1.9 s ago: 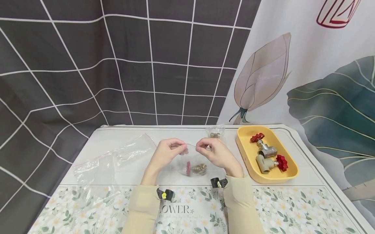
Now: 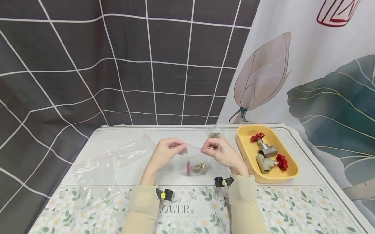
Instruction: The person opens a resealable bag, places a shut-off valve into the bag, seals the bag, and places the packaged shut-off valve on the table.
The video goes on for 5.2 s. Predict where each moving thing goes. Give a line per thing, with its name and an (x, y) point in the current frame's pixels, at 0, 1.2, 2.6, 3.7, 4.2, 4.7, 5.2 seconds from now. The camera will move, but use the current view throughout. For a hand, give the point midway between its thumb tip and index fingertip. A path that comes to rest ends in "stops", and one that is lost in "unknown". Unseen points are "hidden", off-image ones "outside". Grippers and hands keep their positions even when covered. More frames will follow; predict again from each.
clear zip bag containing a brass valve with red handwheel: (195, 165) (194, 165) (194, 165) (194, 164) (193, 163) (195, 158) (192, 142)
left hand: (187, 147) (188, 147) (187, 147) (186, 148) (190, 164) (187, 157) (187, 142)
right hand: (205, 153) (207, 153) (213, 153) (210, 154) (203, 167) (202, 160) (201, 141)

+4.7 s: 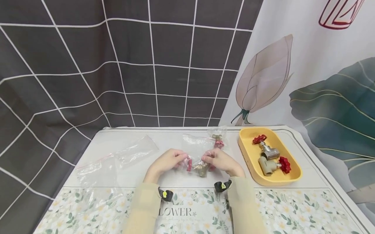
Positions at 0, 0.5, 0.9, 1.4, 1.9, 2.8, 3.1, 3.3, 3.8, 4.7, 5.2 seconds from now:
clear zip bag containing a brass valve with red handwheel: (197, 160) (194, 144) (193, 139) stops
clear resealable plastic bag: (136, 152) (136, 152) (136, 152) (136, 152) (136, 152) (142, 149) (142, 150) (143, 151) (157, 153) (183, 157) (193, 160)
left hand: (189, 159) (189, 144) (189, 139) (186, 140) (182, 140) (145, 137) (138, 141) (140, 144) (156, 144) (182, 145) (191, 142)
right hand: (204, 162) (203, 142) (202, 137) (203, 136) (205, 136) (194, 144) (188, 147) (186, 148) (186, 149) (195, 147) (203, 147)

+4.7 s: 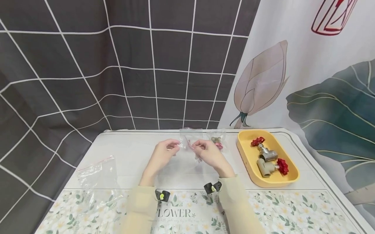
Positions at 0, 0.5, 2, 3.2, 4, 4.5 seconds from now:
clear resealable plastic bag: (182, 158) (192, 160) (192, 160) (191, 162) (187, 162) (187, 162)
left hand: (182, 146) (191, 144) (184, 155) (186, 149) stops
right hand: (195, 149) (202, 148) (206, 148) (202, 148) (215, 143) (237, 142)

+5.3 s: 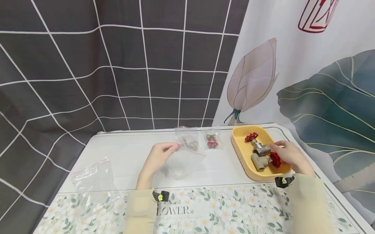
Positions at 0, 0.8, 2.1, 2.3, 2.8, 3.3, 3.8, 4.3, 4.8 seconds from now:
beige shut-off valve with red handwheel: (265, 161) (262, 162) (246, 137) (233, 134) (213, 133) (205, 134) (203, 139) (195, 143) (194, 147)
left hand: (180, 146) (181, 148) (180, 147) (180, 147) (179, 146) (179, 146) (179, 145) (183, 144) (189, 146)

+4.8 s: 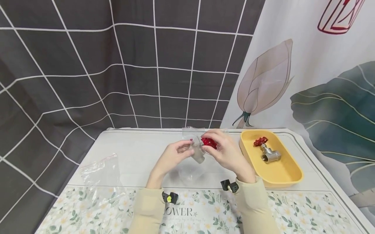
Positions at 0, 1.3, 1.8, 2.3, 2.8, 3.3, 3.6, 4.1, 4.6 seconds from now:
clear resealable plastic bag: (190, 164) (191, 165) (194, 161) (195, 155) (199, 151) (200, 156) (201, 158) (198, 161) (197, 161)
beige shut-off valve with red handwheel: (202, 149) (198, 154) (197, 152) (197, 148) (200, 149) (202, 156) (202, 162) (198, 165) (198, 165)
left hand: (196, 147) (198, 144) (196, 142) (194, 139) (195, 139) (195, 144) (195, 146) (191, 148) (189, 146)
right hand: (204, 144) (199, 147) (203, 140) (210, 147) (213, 144) (215, 145) (218, 147) (218, 151) (205, 144)

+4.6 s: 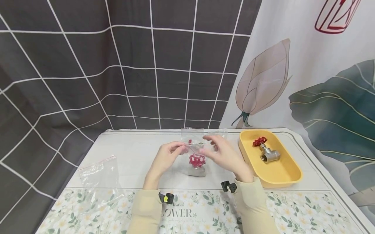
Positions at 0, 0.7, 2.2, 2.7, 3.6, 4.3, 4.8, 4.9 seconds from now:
right hand: (204, 145) (202, 148) (188, 150) (189, 151) (190, 152) stops

